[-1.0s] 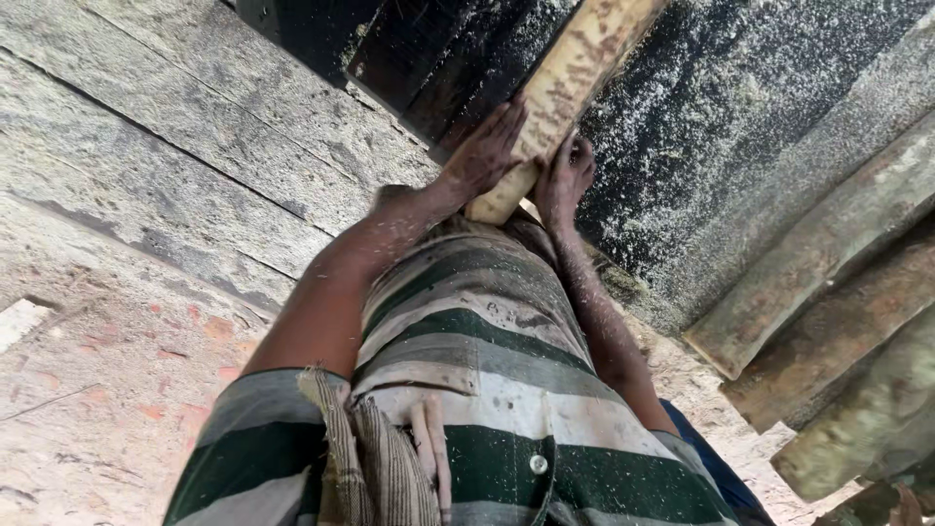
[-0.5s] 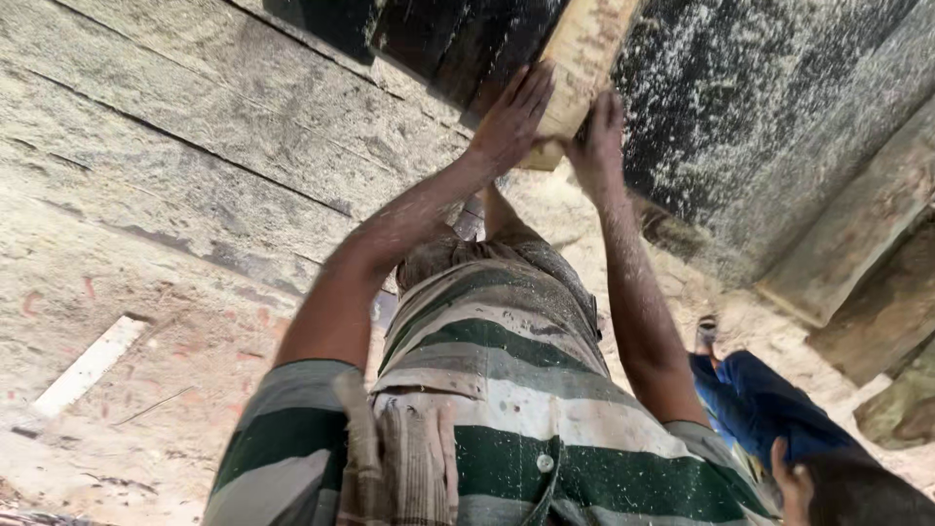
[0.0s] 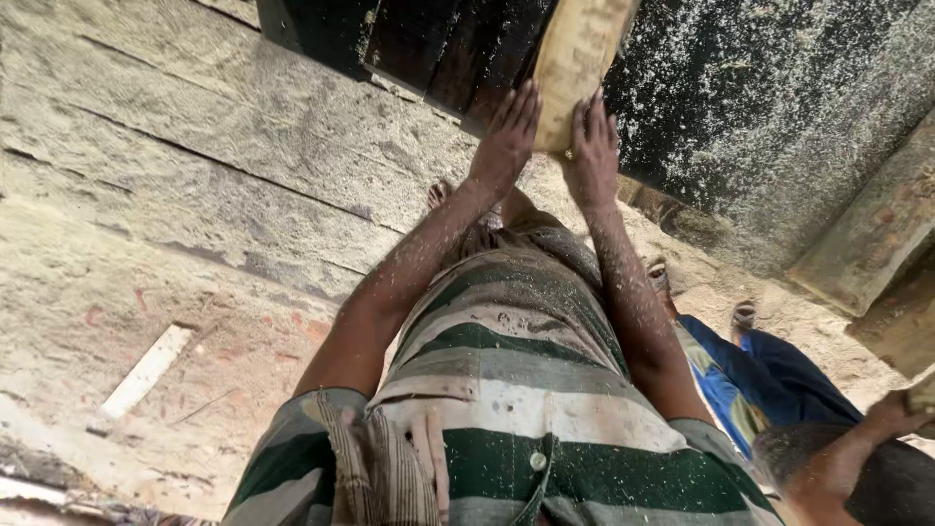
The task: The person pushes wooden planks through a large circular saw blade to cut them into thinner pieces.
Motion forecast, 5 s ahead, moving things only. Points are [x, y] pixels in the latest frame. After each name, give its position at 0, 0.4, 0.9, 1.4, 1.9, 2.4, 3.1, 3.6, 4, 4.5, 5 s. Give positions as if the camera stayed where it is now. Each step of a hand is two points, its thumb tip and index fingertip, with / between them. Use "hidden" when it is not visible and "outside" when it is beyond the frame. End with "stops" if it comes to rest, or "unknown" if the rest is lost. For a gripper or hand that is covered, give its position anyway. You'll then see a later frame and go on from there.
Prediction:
pale wooden plank: [581, 51] [599, 18] [622, 18] [644, 19] [667, 19] [637, 84] [525, 154] [533, 130] [543, 74] [541, 2] outside
dark thin wooden strip: [504, 51] [504, 51] [535, 45] [528, 43] [533, 64] [452, 5] [424, 13] [402, 19] stops
left hand: [507, 123]/[537, 94] [536, 40]/[572, 4] [511, 131]/[515, 112] [495, 117]/[488, 131] [499, 211]/[485, 188] [452, 41]/[416, 39] [450, 302]/[439, 293] [462, 266]/[453, 264] [453, 241]/[467, 197] [460, 137]/[477, 99] [521, 1]/outside
right hand: [549, 153]/[587, 102] [580, 77]/[624, 16] unknown

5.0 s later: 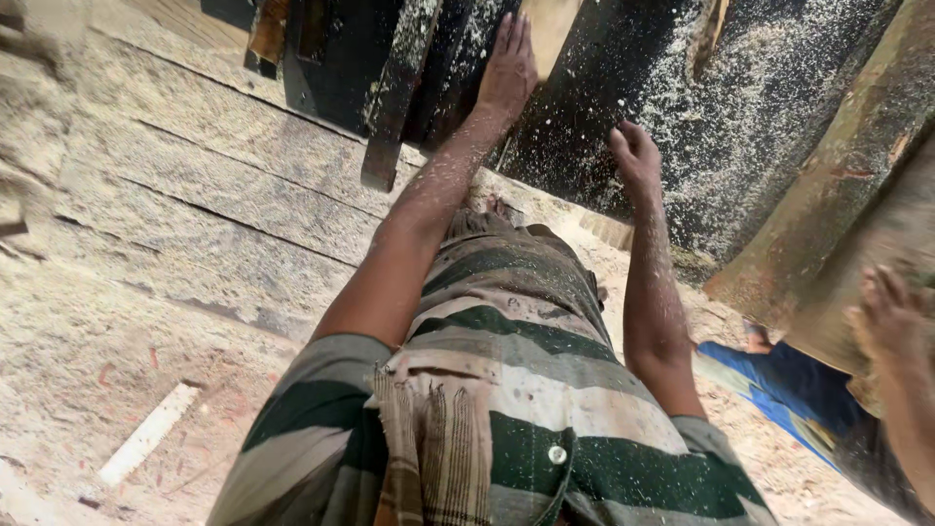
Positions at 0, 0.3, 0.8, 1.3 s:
dark thin wooden strip: [402, 85] [402, 85] [409, 75] [488, 155]
left hand: [516, 57]/[523, 36] [483, 125]/[503, 99] [417, 136]/[363, 95] [441, 281]/[423, 244]
right hand: [615, 132]/[627, 121] [617, 182]/[631, 163] [707, 123]/[715, 106] [482, 229]/[485, 200]

